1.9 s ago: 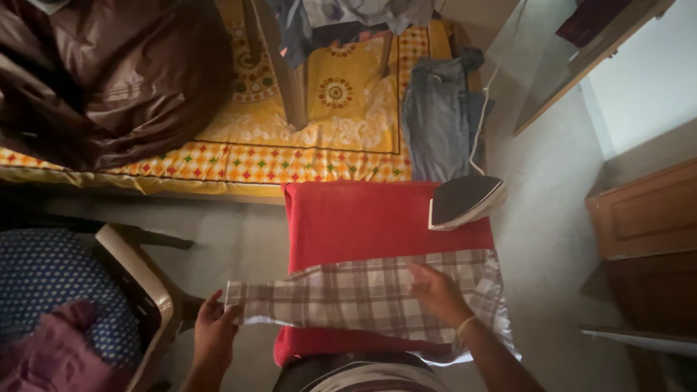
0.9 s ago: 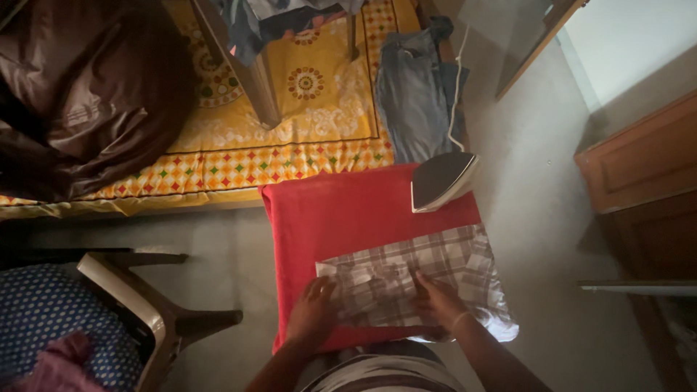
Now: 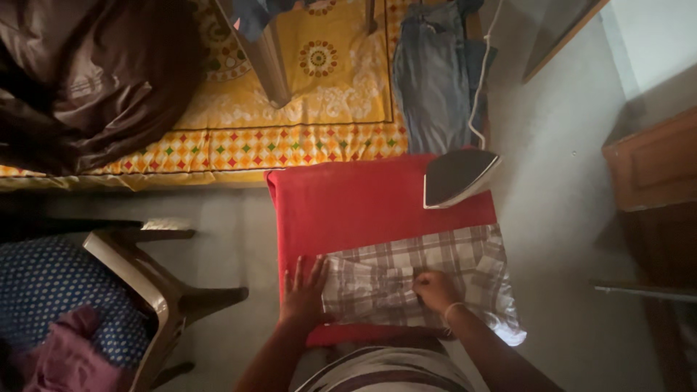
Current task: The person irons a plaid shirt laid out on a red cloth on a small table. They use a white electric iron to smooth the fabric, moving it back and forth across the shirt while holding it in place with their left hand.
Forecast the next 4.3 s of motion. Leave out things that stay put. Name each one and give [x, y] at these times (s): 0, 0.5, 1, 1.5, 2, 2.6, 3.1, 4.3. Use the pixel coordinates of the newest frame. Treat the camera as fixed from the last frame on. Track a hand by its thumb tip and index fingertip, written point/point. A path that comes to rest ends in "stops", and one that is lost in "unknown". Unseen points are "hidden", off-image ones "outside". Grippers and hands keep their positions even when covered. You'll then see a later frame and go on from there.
white electric iron: [460, 179] [460, 179] [460, 179] [477, 175] [409, 242] [335, 286] [334, 284] [326, 281]
left hand: [334, 322]/[325, 261] [330, 321]/[318, 251] [353, 343]/[338, 302] [331, 340]/[320, 305] [283, 340]/[274, 331] [269, 376]/[267, 362] [262, 383]/[260, 370] [317, 323]/[320, 331]
right hand: [414, 286]/[415, 286] [412, 284]/[414, 283] [497, 217]/[529, 200] [489, 188]/[496, 176] [431, 227]/[423, 204] [362, 273]/[355, 251] [366, 270]/[358, 253] [353, 261]/[350, 245]

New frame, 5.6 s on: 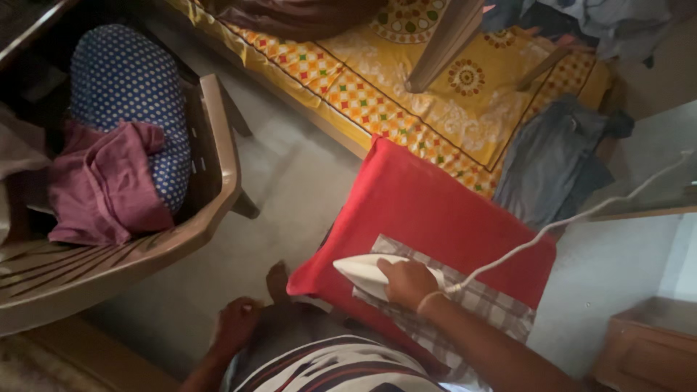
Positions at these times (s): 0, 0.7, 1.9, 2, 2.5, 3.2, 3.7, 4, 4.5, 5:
white electric iron: [387, 278] [392, 272] [400, 260] [396, 264] [424, 237] [489, 310] [487, 308] [490, 306] [485, 307] [427, 294]
plaid shirt: [446, 308] [446, 308] [446, 308] [446, 308] [446, 308] [451, 306] [448, 308] [428, 309] [439, 309] [447, 309]
left hand: [261, 303]/[257, 305] [250, 312]/[246, 312] [248, 301]/[243, 301] [247, 305]/[243, 299] [373, 284]/[372, 269] [436, 330]/[463, 295] [382, 266]/[374, 259] [323, 265]/[313, 249] [366, 276]/[380, 249] [369, 292]/[377, 245]
right hand: [390, 282]/[384, 271] [396, 270]/[390, 255] [408, 253]/[406, 243] [407, 256]/[405, 247] [427, 231]/[431, 218] [498, 307]/[501, 294] [490, 307]/[495, 287] [488, 303]/[496, 273] [482, 301]/[491, 270] [428, 295]/[427, 264]

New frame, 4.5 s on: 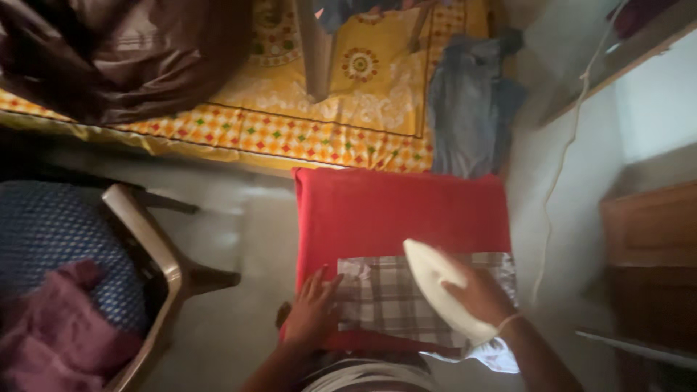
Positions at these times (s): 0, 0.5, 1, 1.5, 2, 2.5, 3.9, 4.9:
white electric iron: [449, 290] [392, 302] [390, 297] [389, 308] [384, 296] [394, 302] [428, 284] [381, 295]
left hand: [336, 309]/[337, 277] [346, 321]/[334, 273] [343, 320]/[328, 273] [331, 321]/[327, 277] [326, 322]/[326, 279] [328, 323]/[328, 276] [330, 319]/[326, 277] [263, 290]/[255, 285]
right hand: [443, 286]/[441, 251] [393, 304]/[381, 273] [388, 297]/[378, 269] [391, 317]/[369, 291] [385, 308]/[365, 281] [393, 310]/[370, 288] [424, 281]/[416, 258] [372, 309]/[359, 282]

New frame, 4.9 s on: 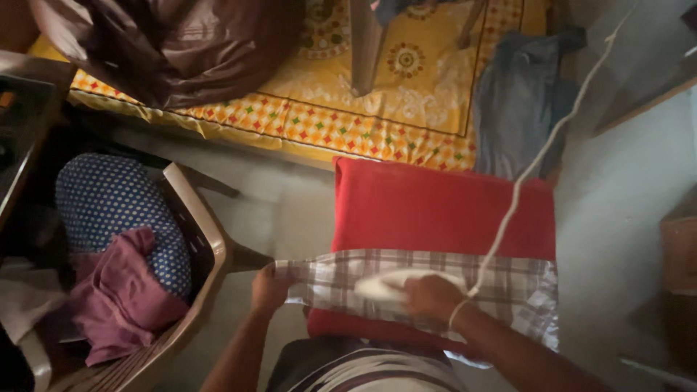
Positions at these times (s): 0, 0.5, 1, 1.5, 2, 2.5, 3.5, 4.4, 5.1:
white electric iron: [408, 287] [388, 284] [388, 280] [407, 293] [396, 285] [396, 289] [413, 282] [469, 285] [472, 267]
plaid shirt: [436, 294] [432, 294] [427, 298] [427, 294] [425, 294] [423, 297] [422, 296] [421, 299] [421, 292]
left hand: [293, 273]/[286, 267] [298, 275]/[289, 271] [297, 275]/[288, 269] [295, 277]/[288, 269] [293, 279]/[288, 271] [289, 276]/[285, 270] [291, 277]/[286, 272] [291, 275]/[289, 271] [300, 276]/[302, 270]
right hand: [398, 300]/[387, 273] [388, 294]/[369, 270] [384, 285]/[372, 258] [402, 304]/[383, 278] [394, 291]/[381, 263] [381, 295]/[370, 271] [410, 288]/[401, 263] [463, 279]/[458, 249] [466, 261]/[461, 239]

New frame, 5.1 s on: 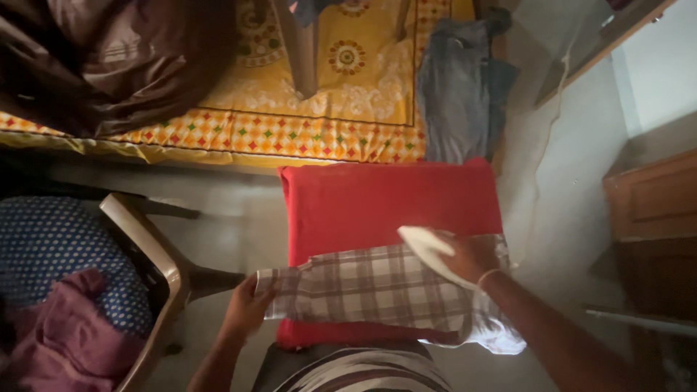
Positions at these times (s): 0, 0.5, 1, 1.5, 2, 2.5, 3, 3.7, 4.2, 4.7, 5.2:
white electric iron: [444, 256] [466, 260] [448, 267] [443, 257] [404, 228] [384, 210] [361, 216] [343, 217] [383, 220] [443, 216] [458, 211]
plaid shirt: [397, 287] [425, 292] stops
left hand: [277, 287]/[278, 281] [351, 290]/[353, 282] [363, 321]/[353, 278] [347, 323]/[349, 281] [343, 329]/[342, 287] [338, 325]/[346, 299] [328, 340]/[300, 302] [328, 359]/[309, 306] [332, 350]/[316, 305] [304, 315]/[308, 292] [307, 309]/[307, 299]
right hand: [438, 251]/[432, 230] [461, 253]/[457, 229] [442, 263]/[432, 241] [433, 251]/[426, 232] [390, 227]/[380, 211] [367, 203]/[363, 186] [351, 222]/[342, 204] [329, 212]/[327, 191] [374, 214]/[370, 192] [428, 215]/[426, 194] [440, 203]/[442, 190]

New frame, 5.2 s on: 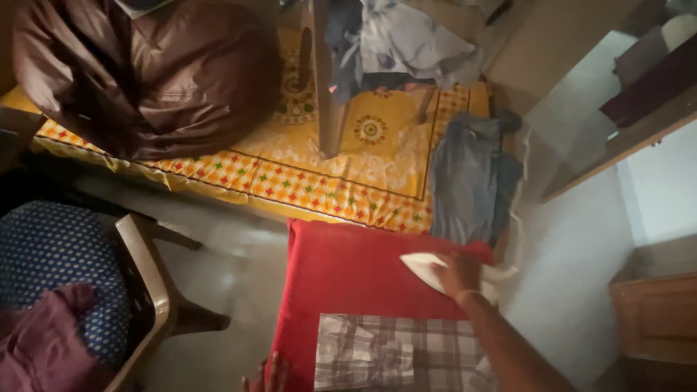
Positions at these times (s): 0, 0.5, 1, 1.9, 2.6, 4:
white electric iron: [449, 275] [411, 267] [466, 270] [419, 342] [354, 341] [347, 361]
plaid shirt: [405, 359] [405, 359] [418, 363] [400, 356] [386, 358] [367, 361]
left hand: [286, 362]/[288, 351] [337, 365]/[340, 335] [309, 360]/[301, 348] [276, 364]/[264, 380] [280, 365]/[277, 370] [280, 370]/[280, 375]
right hand: [431, 266]/[434, 253] [386, 264]/[390, 256] [444, 263]/[449, 253] [400, 371]/[396, 352] [335, 339]/[344, 319] [326, 367]/[333, 343]

